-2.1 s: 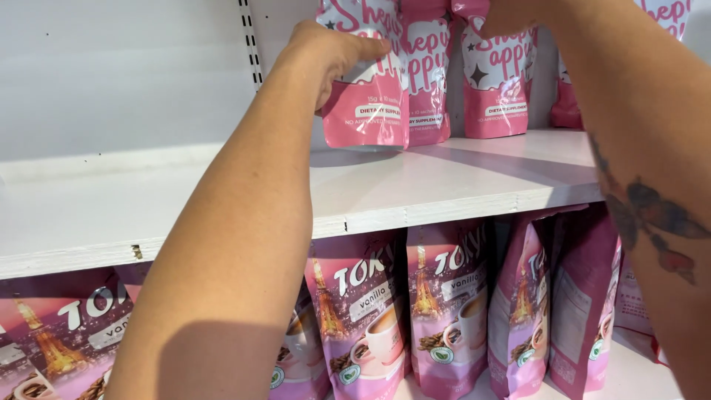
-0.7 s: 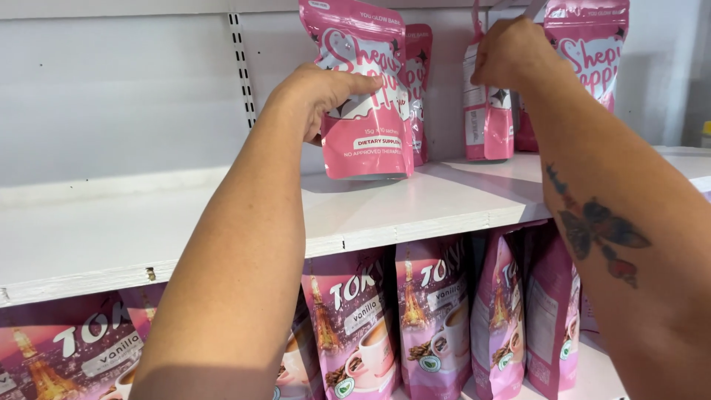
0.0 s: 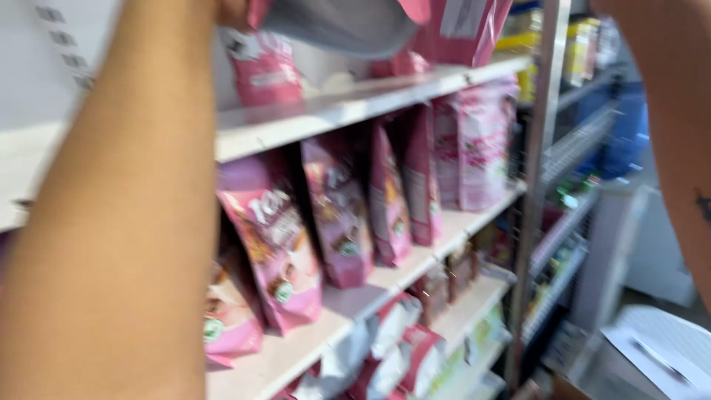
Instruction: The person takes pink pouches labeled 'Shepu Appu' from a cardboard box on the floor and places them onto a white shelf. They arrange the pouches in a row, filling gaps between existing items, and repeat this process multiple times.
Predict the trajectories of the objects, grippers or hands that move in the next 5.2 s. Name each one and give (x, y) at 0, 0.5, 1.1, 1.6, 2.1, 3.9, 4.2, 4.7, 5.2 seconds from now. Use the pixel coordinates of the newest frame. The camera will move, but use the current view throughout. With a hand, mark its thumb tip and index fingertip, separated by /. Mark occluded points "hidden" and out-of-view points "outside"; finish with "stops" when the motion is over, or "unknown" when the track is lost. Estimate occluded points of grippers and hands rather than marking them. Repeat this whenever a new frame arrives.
pink Shepu Appu pouch: (339, 22) (565, 232) outside outside outside hidden hidden hidden hidden
pink Shepu Appu pouch: (264, 64) (264, 64) (264, 64) (264, 64) (264, 64) (264, 64) (264, 64) (264, 64) (136, 2)
left hand: (373, 23)/(360, 39) (584, 221)/(563, 209) outside outside outside/(525, 398) outside outside (120, 6)/outside (156, 18)/(72, 7)

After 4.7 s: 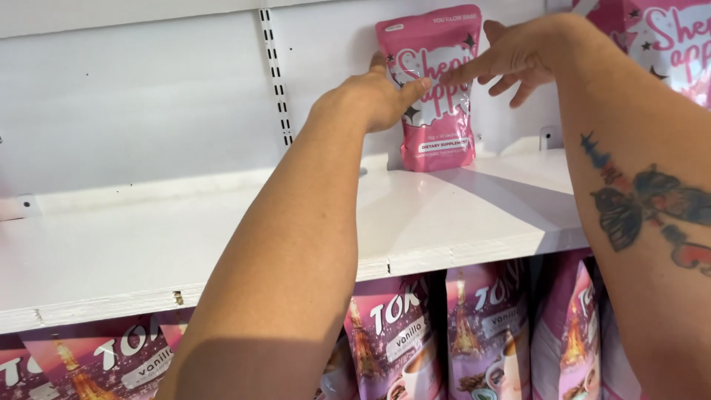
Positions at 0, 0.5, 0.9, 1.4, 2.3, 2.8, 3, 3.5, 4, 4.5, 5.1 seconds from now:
pink Shepu Appu pouch: (434, 89) (444, 83) (453, 78) (533, 58) (579, 64) (591, 59) (600, 60) (597, 60) (599, 61) (624, 75) outside
pink Shepu Appu pouch: (672, 50) (672, 50) (672, 50) (672, 50) (672, 50) (672, 50) (672, 50) (672, 50) (705, 49) outside outside
left hand: (429, 83)/(379, 54) (451, 93)/(387, 78) (476, 103)/(390, 47) (574, 81)/(485, 17) (607, 85)/(526, 33) (617, 77)/(529, 21) (635, 79)/(532, 26) (628, 78)/(534, 23) (624, 85)/(538, 27) (665, 44)/(626, 57) unknown
right hand: (447, 88)/(492, 26) (464, 85)/(460, 85) (508, 54)/(498, 67) (674, 57)/outside outside outside outside outside outside outside unknown

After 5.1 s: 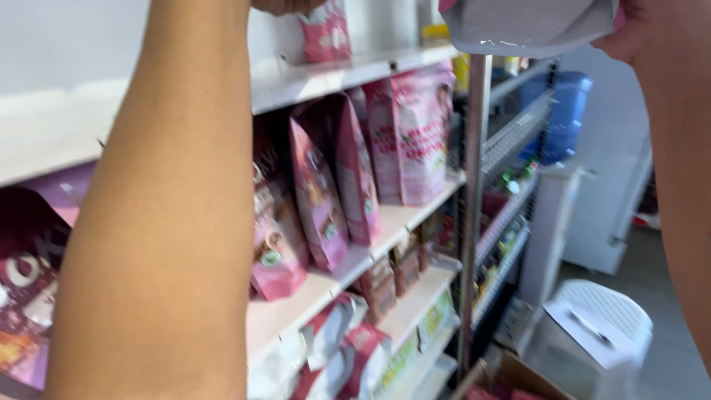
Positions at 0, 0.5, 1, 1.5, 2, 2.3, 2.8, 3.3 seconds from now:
pink Shepu Appu pouch: (408, 113) (518, 240) (466, 382) (454, 399) outside stops
pink Shepu Appu pouch: (555, 128) outside outside outside outside stops

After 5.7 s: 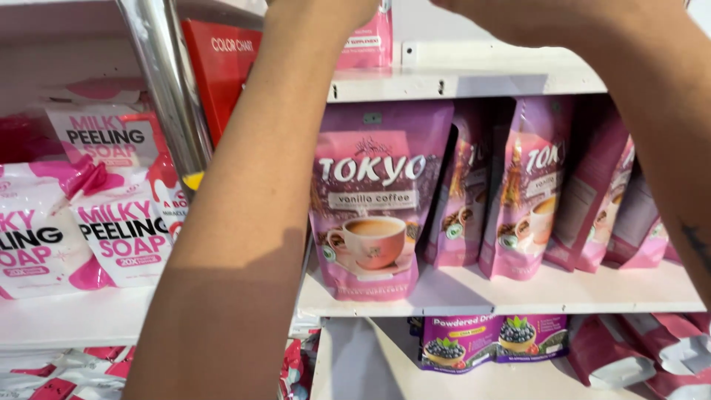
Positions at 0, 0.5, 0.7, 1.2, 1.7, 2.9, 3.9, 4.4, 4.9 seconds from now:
pink Shepu Appu pouch: (367, 36) (367, 36) (367, 36) (367, 36) outside outside outside outside outside

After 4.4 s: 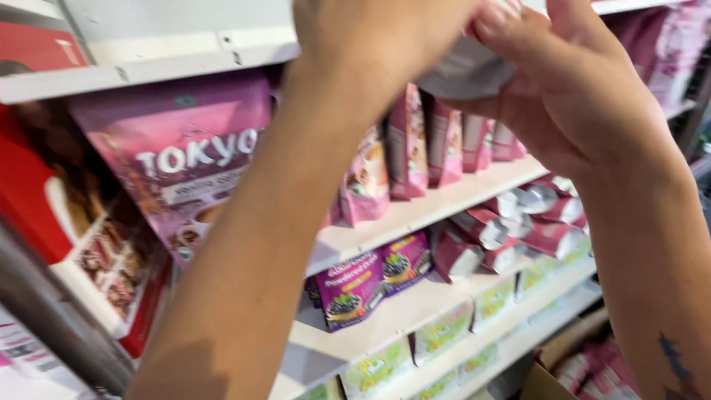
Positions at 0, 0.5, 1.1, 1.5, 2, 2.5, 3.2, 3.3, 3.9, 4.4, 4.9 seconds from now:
pink Shepu Appu pouch: (472, 50) (618, 255) (593, 356) (573, 359) (557, 364) (583, 373) stops
pink Shepu Appu pouch: hidden hidden (565, 187) (565, 187) (565, 187) (565, 187) (565, 187) (565, 187) (565, 187) (565, 187) (647, 215)
left hand: outside/(449, 9) (622, 296)/(551, 240) (607, 374)/(558, 345) (586, 376)/(547, 355) (561, 376)/(537, 358) (597, 369)/(576, 344) (608, 342)/(576, 317) (607, 339)/(574, 316) (591, 330)/(555, 310) (573, 320)/(543, 300) (602, 265)/(589, 258)
right hand: (489, 24)/outside (631, 329)/(657, 280) outside outside outside outside (663, 336)/(656, 307) (659, 320)/(654, 290) (587, 186)/(585, 169) (587, 170)/(581, 165) (708, 226)/(698, 216)

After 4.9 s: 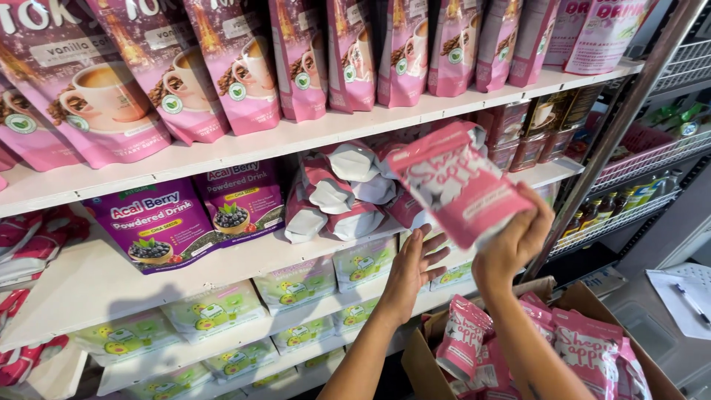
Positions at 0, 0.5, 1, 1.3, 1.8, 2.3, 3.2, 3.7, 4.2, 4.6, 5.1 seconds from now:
pink Shepu Appu pouch: (458, 186) (417, 248) (412, 245) (425, 247) (426, 242) (438, 251) (304, 224) (281, 230) (199, 172) outside outside
pink Shepu Appu pouch: (456, 147) (456, 147) (456, 147) (448, 149) (449, 146) (485, 193) (401, 243) (382, 212) (409, 120) outside outside
left hand: (415, 237)/(427, 228) (406, 257)/(409, 248) (405, 249)/(399, 239) (415, 246)/(412, 240) (417, 240)/(413, 235) (431, 246)/(423, 238) (353, 264)/(336, 223) (282, 233)/(294, 218) (164, 196)/(194, 188) outside outside
right hand: (529, 208)/(522, 195) (507, 214)/(512, 194) (452, 166)/(477, 127) (447, 171)/(460, 121) (445, 172)/(459, 128) (513, 253)/(539, 211) (425, 330)/(473, 261) (395, 311)/(427, 223) (406, 245)/(446, 146) (232, 156)/outside outside

